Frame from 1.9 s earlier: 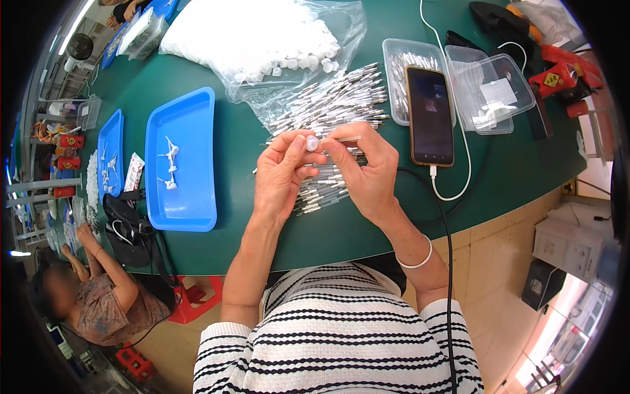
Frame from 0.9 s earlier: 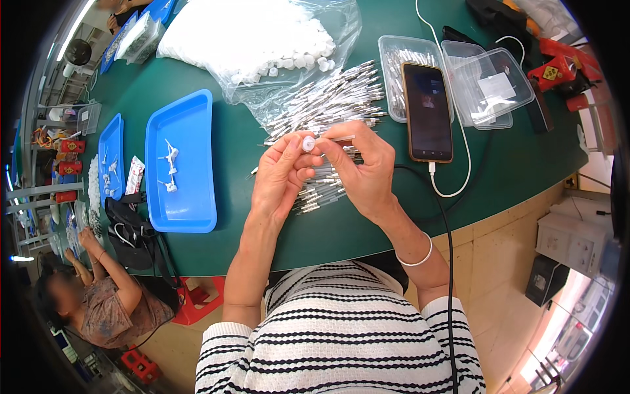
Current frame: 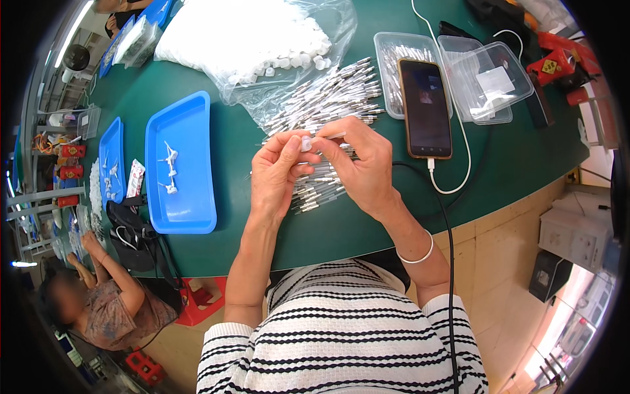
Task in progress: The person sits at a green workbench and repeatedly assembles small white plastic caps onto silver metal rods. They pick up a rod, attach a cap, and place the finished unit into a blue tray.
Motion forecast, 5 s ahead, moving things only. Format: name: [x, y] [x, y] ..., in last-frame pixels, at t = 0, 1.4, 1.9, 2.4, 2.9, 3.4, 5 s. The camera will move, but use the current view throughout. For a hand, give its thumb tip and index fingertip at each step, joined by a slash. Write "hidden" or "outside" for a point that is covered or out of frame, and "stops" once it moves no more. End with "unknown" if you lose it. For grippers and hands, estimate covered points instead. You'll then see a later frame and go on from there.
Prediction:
left hand: [294, 138]/[306, 135] [292, 138]/[305, 134] [293, 138]/[304, 133] [291, 137]/[302, 133] [295, 138]/[303, 130] [301, 143]/[297, 122] [309, 164]/[304, 141]
right hand: [317, 141]/[323, 136] [318, 143]/[321, 138] [318, 138]/[323, 136] [316, 141]/[322, 136] [315, 139]/[320, 137] [321, 143]/[316, 134] [322, 152]/[318, 156]

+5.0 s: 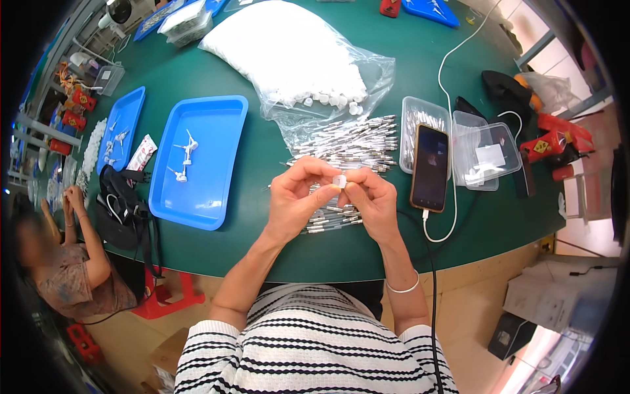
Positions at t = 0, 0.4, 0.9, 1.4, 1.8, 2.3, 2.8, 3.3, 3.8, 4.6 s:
small white plastic cap: [340, 181] [344, 184] [334, 178] [332, 181] [331, 183] [339, 182] [336, 185] [327, 185] [329, 187] hidden
left hand: [335, 191]/[336, 171] [339, 194]/[338, 179] [324, 186]/[324, 169] [321, 182]/[320, 177] [318, 181]/[316, 176] [319, 181]/[319, 184] [326, 181]/[329, 191] [320, 184]/[313, 185] [313, 179]/[317, 187] [257, 136]/[253, 133]
right hand: [348, 184]/[342, 187] [350, 188]/[341, 191] [338, 186]/[338, 179] [336, 189]/[337, 178] [335, 190]/[338, 180] [339, 189]/[343, 179] [336, 192]/[339, 183] [331, 193]/[337, 186] [332, 197]/[337, 186] [377, 168]/[380, 153]

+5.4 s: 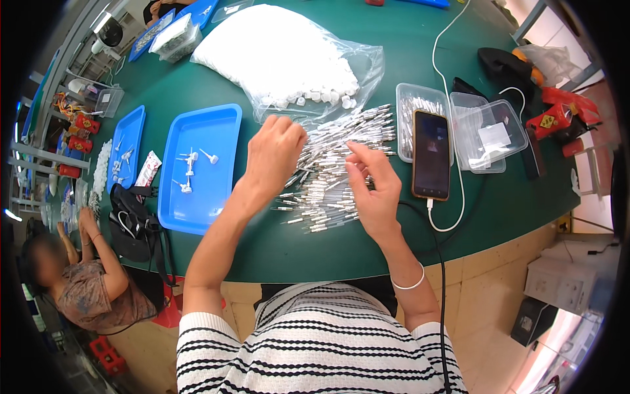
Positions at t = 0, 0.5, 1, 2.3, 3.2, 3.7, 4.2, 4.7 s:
thin silver and white rod: [356, 156] [366, 160] [379, 157] [360, 161] [353, 167] [356, 165] [362, 164] [352, 170]
left hand: [303, 140]/[300, 139] [337, 120]/[338, 112] [339, 109]/[337, 106] [327, 175]/[331, 165] [325, 170]/[327, 167] [324, 171]/[327, 167] [313, 165]/[323, 155] [315, 164]/[325, 161]
right hand: [347, 167]/[349, 147] [355, 162]/[357, 147] [366, 157]/[360, 147] [356, 164]/[348, 158] [347, 169]/[342, 159] [352, 166]/[346, 157] [352, 168]/[347, 156] [341, 175]/[339, 166]

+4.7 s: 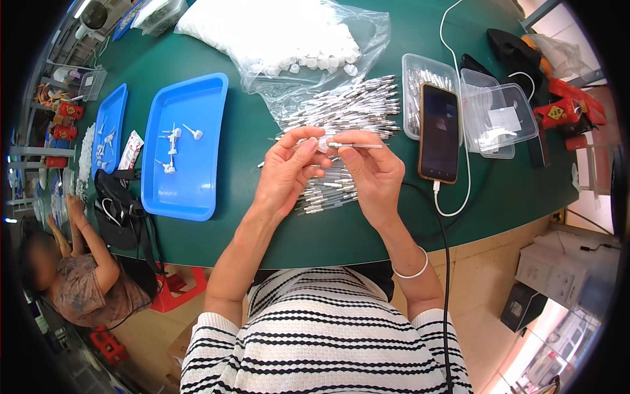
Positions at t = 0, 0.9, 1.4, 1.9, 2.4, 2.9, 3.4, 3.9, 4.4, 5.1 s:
small white plastic cap: [323, 145] [310, 139] [322, 141] [326, 143] [324, 145] stops
left hand: [311, 138]/[323, 134] [305, 142]/[312, 125] [309, 139]/[320, 132] [313, 141]/[324, 134] stops

